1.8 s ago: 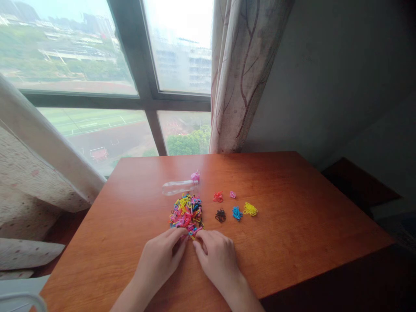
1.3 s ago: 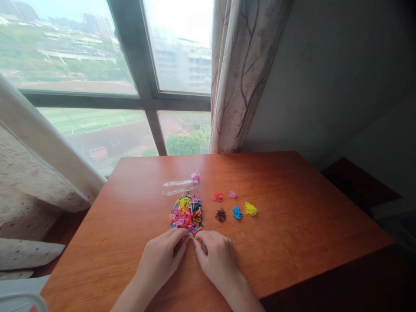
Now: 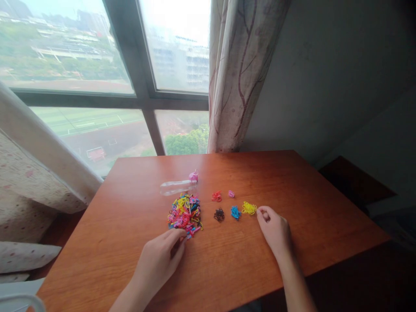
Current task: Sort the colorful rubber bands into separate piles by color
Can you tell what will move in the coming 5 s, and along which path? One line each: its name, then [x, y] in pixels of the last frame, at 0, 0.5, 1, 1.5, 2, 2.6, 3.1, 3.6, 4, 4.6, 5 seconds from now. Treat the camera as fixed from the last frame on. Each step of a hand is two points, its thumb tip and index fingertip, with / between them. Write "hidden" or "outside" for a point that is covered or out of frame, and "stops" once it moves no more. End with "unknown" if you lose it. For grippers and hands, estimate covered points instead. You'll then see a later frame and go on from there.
blue rubber band: [188, 237] [194, 236] [229, 216] [234, 209] hidden hidden hidden hidden hidden hidden hidden
blue rubber band: hidden hidden hidden hidden hidden hidden hidden hidden [195, 230] [234, 216] [235, 215]
left hand: [181, 241]/[186, 240] [188, 238]/[191, 240] [220, 218]/[222, 221] [228, 212]/[228, 214] [181, 230]/[184, 229] [181, 240]/[185, 241] stops
right hand: [260, 211]/[258, 213] [238, 222]/[235, 225] [222, 239]/[219, 246] [222, 238]/[217, 243] [220, 237]/[216, 243] [205, 229]/[203, 228] [201, 231]/[197, 231] [199, 233]/[196, 236] [202, 231]/[199, 233] [237, 219]/[236, 222] [237, 219]/[237, 220]

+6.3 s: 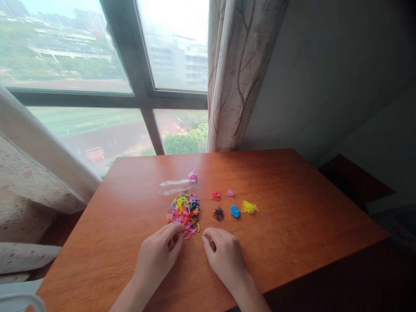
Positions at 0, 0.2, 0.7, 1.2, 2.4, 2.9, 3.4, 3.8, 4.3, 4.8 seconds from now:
red rubber band: [185, 229] [187, 224] [217, 194] hidden hidden hidden hidden hidden hidden hidden
yellow rubber band: [198, 228] [198, 228] [198, 228] [198, 228] [198, 227] [199, 226] [247, 210] [254, 207] hidden hidden
left hand: [181, 234]/[185, 232] [184, 228]/[187, 228] [213, 190]/[214, 192] [201, 199]/[203, 200] [184, 241]/[190, 240] [185, 241]/[190, 241] [185, 241]/[189, 241] [185, 241]/[190, 241] [185, 241]/[189, 240] [184, 240]/[187, 239]
right hand: [209, 238]/[205, 243] [209, 238]/[206, 243] [209, 238]/[205, 243] [209, 239]/[204, 243] [205, 231]/[202, 235] [206, 229]/[203, 233] [248, 216]/[248, 218] [259, 210]/[258, 212] [247, 215]/[245, 216] [213, 234]/[208, 238]

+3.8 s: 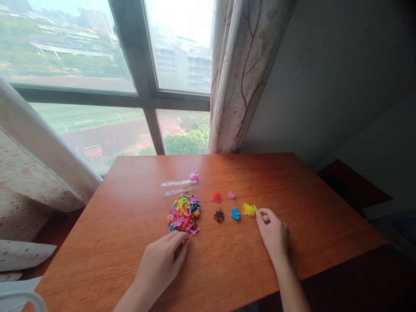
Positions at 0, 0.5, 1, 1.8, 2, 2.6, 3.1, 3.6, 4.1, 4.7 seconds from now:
pink rubber band: hidden hidden [188, 236] [194, 230] [216, 209] [234, 192] hidden hidden hidden hidden
brown rubber band: hidden hidden hidden hidden hidden hidden hidden hidden [199, 230] [216, 224]
left hand: [185, 242]/[190, 242] [185, 242]/[189, 241] [184, 241]/[187, 240] [188, 235]/[193, 236] [211, 212]/[212, 216] [234, 196]/[229, 196] [217, 198]/[218, 201] [182, 242]/[187, 243] [184, 243]/[187, 246] [183, 243]/[186, 247]
right hand: [259, 213]/[258, 215] [247, 217]/[245, 218] [213, 235]/[209, 240] [213, 236]/[209, 243] [213, 236]/[209, 242] [215, 238]/[209, 241] [214, 237]/[209, 242] [209, 235]/[206, 239] [203, 232]/[199, 234] [222, 229]/[218, 231]

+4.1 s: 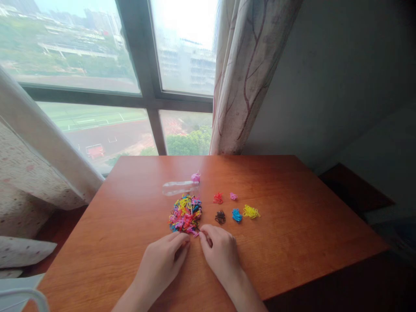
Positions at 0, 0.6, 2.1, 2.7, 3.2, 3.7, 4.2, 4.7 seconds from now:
brown rubber band: [200, 231] [217, 226] hidden hidden hidden hidden hidden hidden
pink rubber band: hidden [197, 234] [197, 233] [202, 224] [236, 199] [234, 197] stops
left hand: [185, 244]/[188, 247] [184, 244]/[187, 247] [191, 239]/[193, 240] [200, 224]/[201, 227] [234, 199]/[232, 202] [229, 196]/[228, 198] [226, 207]/[229, 206] [223, 205]/[228, 202]
right hand: [204, 233]/[201, 235] [223, 230]/[220, 233] [212, 238]/[208, 244] stops

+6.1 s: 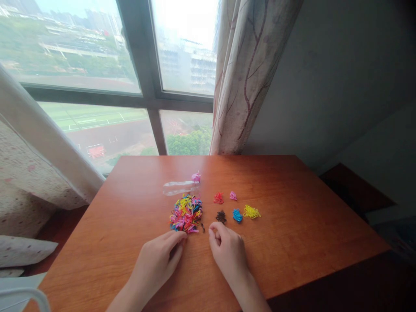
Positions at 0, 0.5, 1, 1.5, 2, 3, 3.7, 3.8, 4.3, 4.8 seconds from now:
brown rubber band: [203, 228] [203, 226] [202, 225] [220, 219] [219, 220] hidden hidden hidden hidden hidden
left hand: [180, 243]/[186, 243] [179, 243]/[186, 243] [179, 244]/[186, 244] [178, 244]/[186, 244] [179, 243]/[186, 243] [175, 236]/[179, 230] [183, 240]/[187, 238] [183, 239]/[187, 236] stops
right hand: [213, 231]/[210, 234] [208, 232]/[206, 234] [204, 229]/[204, 231] [223, 223]/[219, 227] [224, 225]/[219, 226] [211, 236]/[207, 240] stops

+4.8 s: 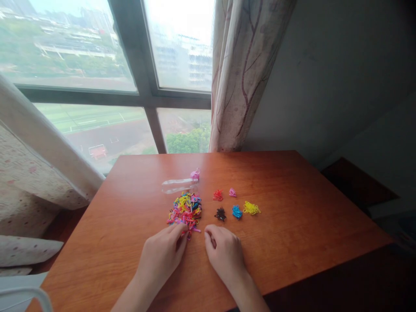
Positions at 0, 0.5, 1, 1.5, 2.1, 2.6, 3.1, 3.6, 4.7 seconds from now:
red rubber band: [186, 231] [184, 227] [187, 230] [194, 230] [204, 205] [218, 192] hidden hidden hidden
brown rubber band: hidden hidden hidden hidden [199, 231] [199, 231] [204, 228] [222, 215] hidden
left hand: [184, 234]/[186, 234] [184, 231]/[184, 236] [188, 233]/[187, 240] [196, 234]/[194, 240] [203, 206]/[203, 210] [216, 193]/[216, 193] [196, 218]/[197, 219] [173, 241]/[178, 238] [182, 241]/[186, 239]
right hand: [211, 233]/[207, 239] [211, 233]/[207, 239] [210, 234]/[207, 240] [202, 239]/[198, 233] [205, 237]/[200, 237] [204, 237]/[200, 238] [210, 231]/[206, 232] [225, 215]/[223, 218] [200, 242]/[197, 244]

